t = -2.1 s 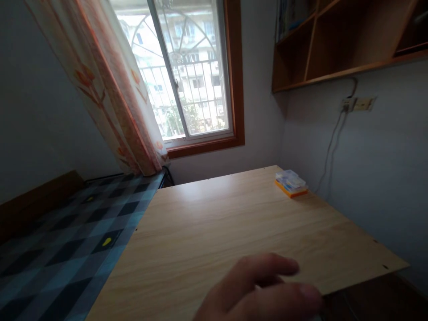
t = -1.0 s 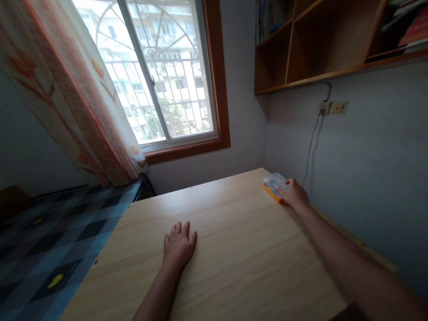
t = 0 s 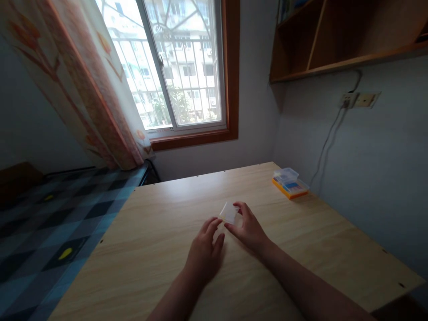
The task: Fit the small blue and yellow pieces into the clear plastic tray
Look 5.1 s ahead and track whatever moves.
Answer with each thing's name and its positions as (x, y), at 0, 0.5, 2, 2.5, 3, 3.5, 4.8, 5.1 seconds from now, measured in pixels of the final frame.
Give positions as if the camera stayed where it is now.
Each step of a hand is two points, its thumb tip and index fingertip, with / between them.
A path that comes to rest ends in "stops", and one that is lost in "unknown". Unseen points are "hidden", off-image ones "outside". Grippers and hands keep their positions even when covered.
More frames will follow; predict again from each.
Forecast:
small clear plastic box: (229, 213) (222, 222) (223, 234) (218, 237) (224, 229) (210, 234) (229, 214) (228, 215)
bunch of bright yellow pieces: hidden hidden hidden (213, 241) (221, 230) hidden (217, 243) (217, 243)
right hand: (227, 223)/(233, 205) (224, 238)/(223, 212) (222, 244)/(222, 230) (223, 248)/(220, 223) (229, 241)/(220, 216) (229, 244)/(209, 234) (232, 220)/(232, 203) (230, 222)/(230, 204)

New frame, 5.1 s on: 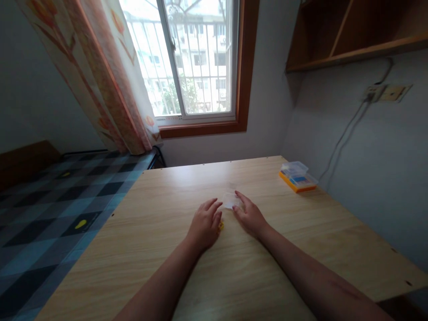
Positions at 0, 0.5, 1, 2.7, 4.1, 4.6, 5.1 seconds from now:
small clear plastic box: (231, 202) (227, 197) (217, 195) (149, 170) (145, 173) stops
clear hinged plastic box: (295, 169) (295, 169) (295, 169) (295, 169) hidden (282, 155) (233, 201)
left hand: (218, 211)/(221, 204) (227, 216)/(229, 212) (218, 210)/(220, 210) (153, 178)/(151, 177) (194, 199)/(187, 191) (197, 201)/(193, 191) unknown
right hand: (233, 208)/(234, 192) (231, 209)/(228, 194) (228, 213)/(225, 196) (234, 207)/(228, 197) unknown

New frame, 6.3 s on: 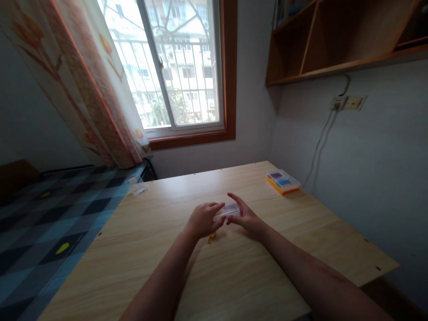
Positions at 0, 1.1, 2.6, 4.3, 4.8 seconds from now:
clear hinged plastic box: (228, 211) (230, 211) (225, 216) (193, 242) (199, 237)
left hand: (223, 216)/(227, 207) (226, 214)/(229, 207) (206, 194)/(214, 198) (217, 233)/(215, 217) unknown
right hand: (227, 218)/(227, 193) (230, 214)/(232, 189) (230, 231)/(225, 197) (206, 254)/(196, 249) (222, 240)/(204, 240)

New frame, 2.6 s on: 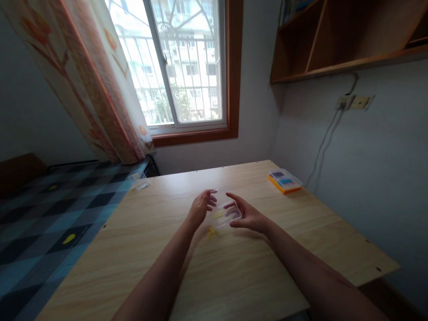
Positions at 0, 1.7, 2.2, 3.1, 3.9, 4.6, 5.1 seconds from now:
clear hinged plastic box: (225, 213) (195, 236) (200, 232) (218, 206) (172, 193) (165, 178) (164, 178)
bunch of pale yellow pieces: (218, 215) hidden hidden (217, 230) stops
left hand: (208, 191)/(215, 195) (218, 230)/(216, 214) unknown
right hand: (230, 227)/(226, 194) (207, 249)/(197, 243) (222, 236)/(205, 235) (222, 221)/(223, 200) (232, 211)/(226, 203) (232, 208)/(227, 209) (233, 209)/(228, 210)

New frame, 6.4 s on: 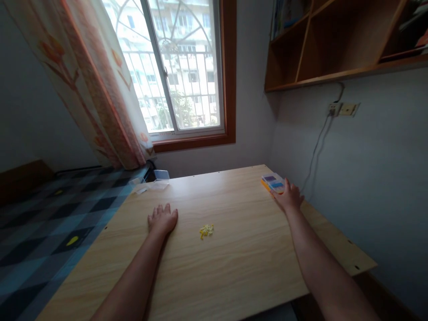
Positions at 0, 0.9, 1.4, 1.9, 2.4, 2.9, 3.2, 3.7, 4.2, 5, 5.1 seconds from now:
clear hinged plastic box: (278, 185) (206, 206) (204, 210) (210, 217) (210, 215) (205, 219) (204, 226) (209, 227) (223, 211) (214, 217) (212, 216)
bunch of small blue pieces: (277, 185) (206, 207) (201, 207) (202, 211) (204, 216) (205, 220) (204, 226) (208, 225) (224, 208) (216, 220) (215, 221)
left hand: (175, 210)/(168, 205) (203, 210)/(205, 203) (204, 217)/(205, 199) (208, 224)/(214, 214) (207, 222)/(212, 213) (195, 205)/(201, 206) (192, 202)/(198, 207) (193, 205)/(200, 206) (217, 233)/(211, 216) (220, 233)/(211, 217) (220, 233)/(212, 217)
right hand: (272, 189)/(287, 179) (202, 219)/(211, 191) (208, 221)/(211, 193) (209, 228)/(208, 206) (208, 224)/(208, 204) (208, 232)/(211, 195) (209, 240)/(202, 209) (211, 224)/(206, 209) (228, 209)/(221, 196) (218, 213)/(207, 208) (217, 214)/(206, 209)

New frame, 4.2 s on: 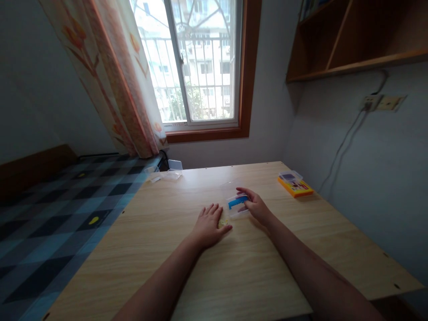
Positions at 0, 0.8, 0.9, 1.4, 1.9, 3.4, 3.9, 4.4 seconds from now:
clear hinged plastic box: (238, 205) (229, 211) (227, 210) (209, 214) (208, 215) (159, 194) (156, 186) (154, 180)
bunch of small blue pieces: (237, 202) (230, 214) (229, 215) hidden hidden (226, 222) stops
left hand: (231, 227)/(224, 209) (234, 228)/(224, 210) (234, 227)/(224, 211) (227, 227)/(227, 211) (230, 227)/(227, 210) (170, 202)/(165, 199) unknown
right hand: (243, 204)/(236, 190) (233, 207)/(222, 201) (233, 208)/(221, 202) (218, 223)/(208, 216) (220, 223)/(210, 222) (244, 197)/(244, 187) (243, 199)/(240, 191) (244, 197)/(240, 191)

